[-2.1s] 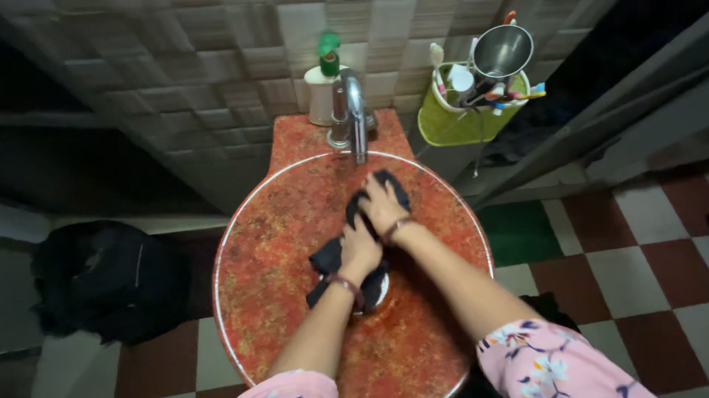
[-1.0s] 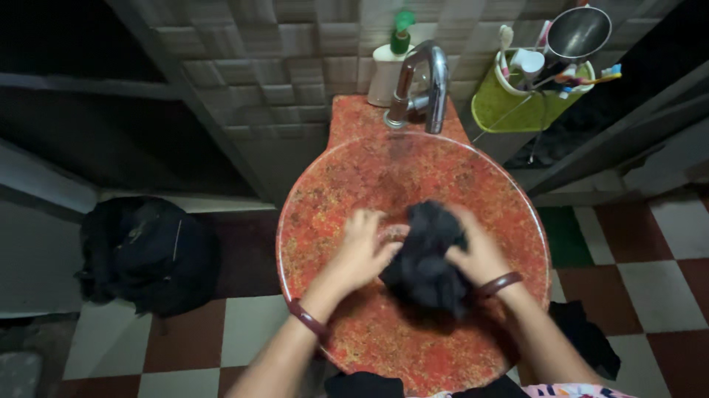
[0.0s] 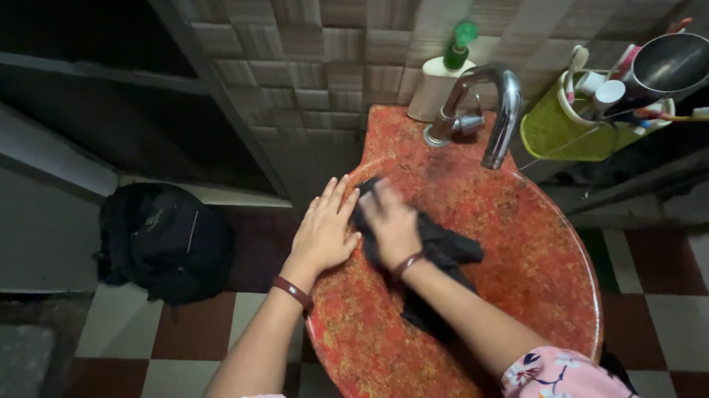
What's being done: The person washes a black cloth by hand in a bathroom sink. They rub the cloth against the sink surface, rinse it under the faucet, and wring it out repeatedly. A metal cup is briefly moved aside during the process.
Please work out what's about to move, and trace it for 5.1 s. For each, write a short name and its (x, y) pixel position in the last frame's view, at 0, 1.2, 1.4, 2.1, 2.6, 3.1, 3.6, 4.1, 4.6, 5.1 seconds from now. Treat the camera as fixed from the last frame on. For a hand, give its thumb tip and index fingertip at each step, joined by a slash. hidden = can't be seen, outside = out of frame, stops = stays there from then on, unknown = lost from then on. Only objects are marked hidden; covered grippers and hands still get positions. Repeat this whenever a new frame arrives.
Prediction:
black cloth: (423, 252) (426, 255) (433, 239) (453, 240) (454, 234) (451, 237) (446, 234) (448, 237) (454, 230) (446, 237)
left hand: (358, 235)/(353, 186) (350, 232)/(349, 182) (349, 230)/(349, 183) (353, 224)/(349, 178) (403, 169)/(396, 125) (403, 175)/(398, 129) stops
right hand: (388, 211)/(378, 188) (410, 203)/(390, 176) (420, 163)/(409, 132) (473, 147)/(485, 137) (500, 116)/(503, 115) (485, 109)/(485, 108) (499, 105)/(508, 103) (497, 104)/(497, 97) (494, 91)/(504, 81) (497, 107)/(510, 109)

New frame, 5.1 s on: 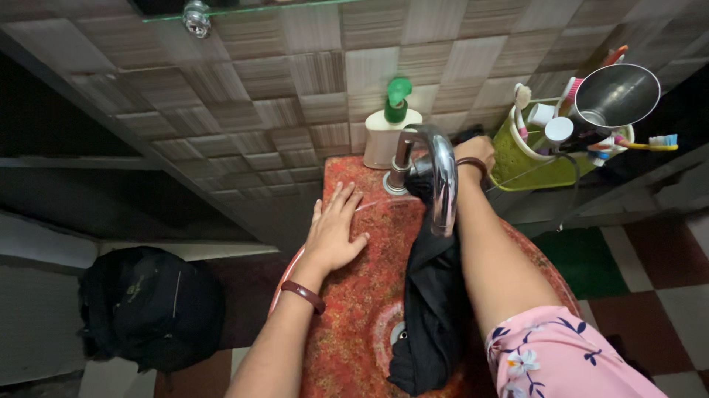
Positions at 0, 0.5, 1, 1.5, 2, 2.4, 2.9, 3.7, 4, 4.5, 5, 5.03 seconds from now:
black cloth: (432, 285) (431, 290) (430, 290) (386, 320) (407, 296) (392, 301) (391, 284) (386, 292) (388, 288) (376, 280) stops
left hand: (367, 238)/(359, 194) (367, 239)/(360, 195) (366, 238)/(359, 195) (354, 222)/(338, 185) (356, 241)/(344, 208) (330, 247)/(306, 218) (318, 249)/(293, 222) (307, 297)/(272, 273) (308, 303)/(278, 277) stops
right hand: (463, 144)/(477, 144) (454, 143)/(459, 137) (445, 172)/(449, 152) (385, 250)/(369, 239) (410, 218)/(400, 189) (357, 237)/(354, 204) (323, 222)/(318, 195) (312, 285)/(300, 263) (320, 271)/(308, 251) (301, 266)/(302, 251) (310, 209)/(315, 193) (310, 216)/(314, 199)

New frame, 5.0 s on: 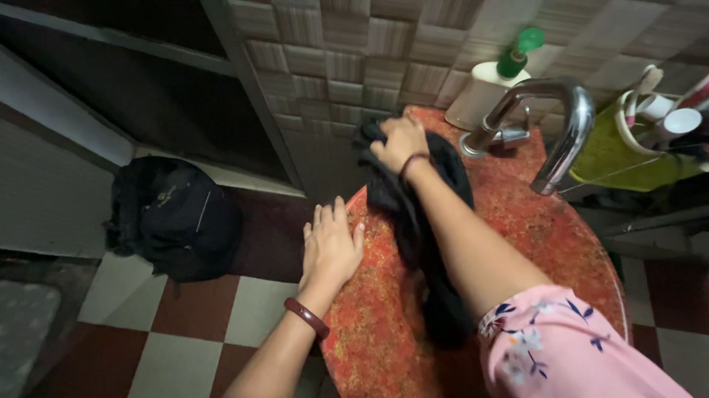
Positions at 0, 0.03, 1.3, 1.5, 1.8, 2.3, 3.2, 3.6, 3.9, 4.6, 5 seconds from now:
black cloth: (417, 227) (417, 226) (424, 235) (422, 222) (419, 230) (421, 299) (453, 263) (470, 264) (449, 248) (447, 256) (458, 262)
left hand: (360, 227)/(336, 198) (360, 227)/(336, 198) (352, 227)/(340, 219) (355, 223)/(341, 216) (356, 220)/(341, 214) (370, 233)/(348, 192) stops
right hand: (374, 147)/(381, 133) (373, 153)/(380, 139) (361, 192)/(367, 175) (381, 136)/(388, 122) (375, 164)/(383, 142) (378, 334)/(351, 308) (436, 216)/(451, 188) (474, 207)/(493, 176) (408, 205)/(399, 170) (441, 194)/(437, 165) (458, 205)/(465, 170)

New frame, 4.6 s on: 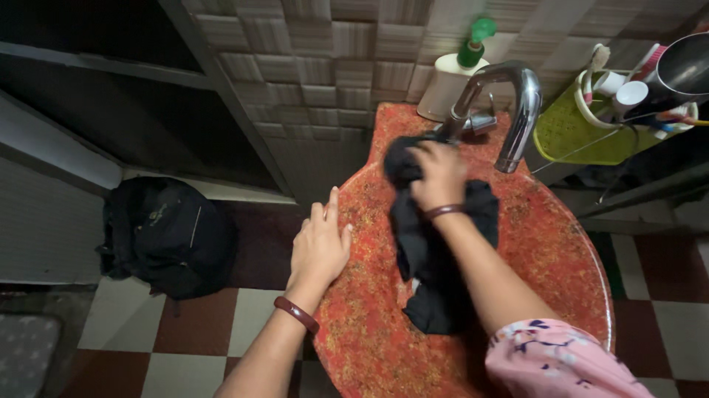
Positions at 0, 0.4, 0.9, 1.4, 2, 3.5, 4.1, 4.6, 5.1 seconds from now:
black cloth: (434, 241) (446, 246) (448, 237) (447, 236) (449, 234) (447, 236) (448, 232) (437, 234) (437, 233)
left hand: (350, 227)/(333, 187) (350, 228)/(333, 187) (398, 180)/(383, 137) (396, 186)/(383, 137) (393, 191)/(383, 139) (394, 191)/(385, 137) (394, 192)/(383, 139) stops
right hand: (422, 182)/(416, 154) (441, 191)/(444, 156) (438, 189)/(457, 148) (442, 183)/(460, 143) (446, 171)/(463, 136) (455, 168)/(461, 140) (457, 166)/(463, 140) (411, 162)/(411, 140) (406, 159)/(404, 137)

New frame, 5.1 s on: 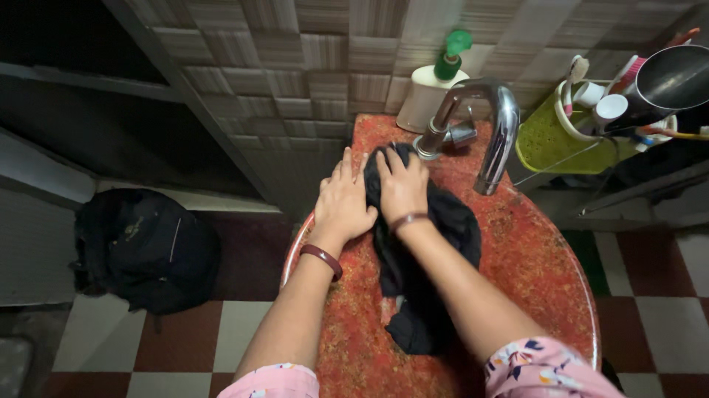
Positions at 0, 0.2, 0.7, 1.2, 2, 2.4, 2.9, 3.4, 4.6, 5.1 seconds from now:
black cloth: (419, 249) (418, 240) (417, 237) (414, 228) (418, 228) (417, 240) (409, 245) (407, 245) (406, 291) (405, 290)
left hand: (371, 208)/(359, 158) (372, 206)/(358, 170) (372, 209)/(357, 175) (374, 204)/(356, 165) (375, 200)/(360, 169) (335, 240)/(328, 222) (333, 261)/(299, 213) (328, 261)/(291, 210) (323, 253)/(300, 218) (327, 249)/(301, 214)
right hand: (385, 173)/(382, 151) (380, 152)/(375, 134) (379, 153)/(372, 136) (370, 132)/(364, 116) (363, 141)/(349, 133) (359, 227)/(325, 204) (341, 226)/(319, 207) (330, 222)/(317, 209) (377, 320)/(338, 289) (354, 310)/(333, 276)

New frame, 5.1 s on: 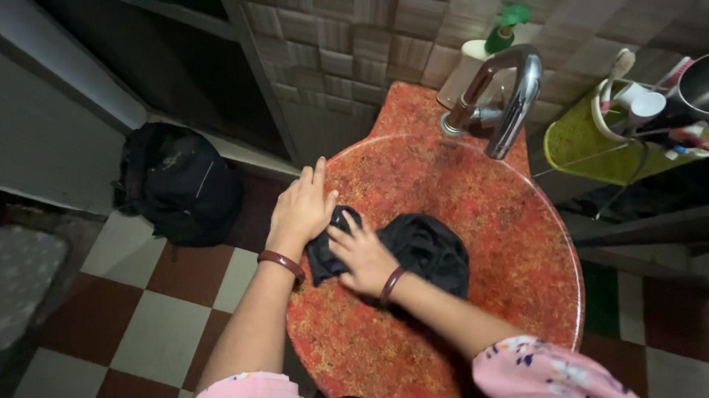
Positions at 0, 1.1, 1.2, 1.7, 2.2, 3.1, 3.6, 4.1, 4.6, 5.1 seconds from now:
black cloth: (401, 252) (419, 242) (422, 237) (423, 230) (422, 230) (415, 235) (415, 240) (406, 247) (405, 247) (409, 253)
right hand: (349, 260)/(337, 223) (392, 222)/(386, 179) (396, 212)/(402, 168) (407, 195)/(417, 156) (404, 190)/(410, 152) (393, 213)/(386, 166) (393, 219)/(387, 176) (383, 226)/(367, 191) (375, 225)/(364, 191) (364, 227)/(352, 192)

